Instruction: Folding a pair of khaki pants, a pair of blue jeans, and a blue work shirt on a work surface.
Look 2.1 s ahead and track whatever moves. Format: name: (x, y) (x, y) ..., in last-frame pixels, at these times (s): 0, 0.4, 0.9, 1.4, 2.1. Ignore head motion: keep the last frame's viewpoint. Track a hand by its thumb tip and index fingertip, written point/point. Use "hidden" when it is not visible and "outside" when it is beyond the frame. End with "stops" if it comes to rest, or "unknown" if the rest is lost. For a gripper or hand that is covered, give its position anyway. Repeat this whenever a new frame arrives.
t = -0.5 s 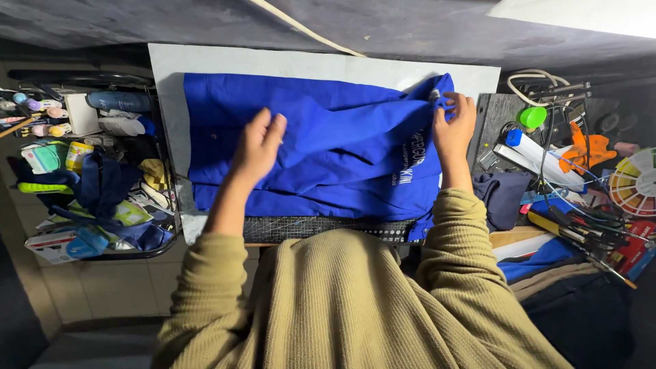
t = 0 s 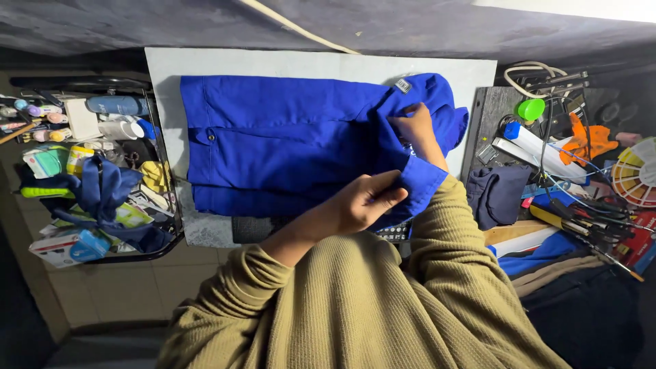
left hand: (402, 193)/(394, 197) (298, 109)/(296, 123) (263, 111)/(253, 110) (254, 99)/(245, 97) (255, 143)/(228, 130)
right hand: (392, 114)/(411, 113) (435, 121)/(444, 118) (409, 122)/(404, 101) (422, 111)/(416, 103) (428, 155)/(456, 135)

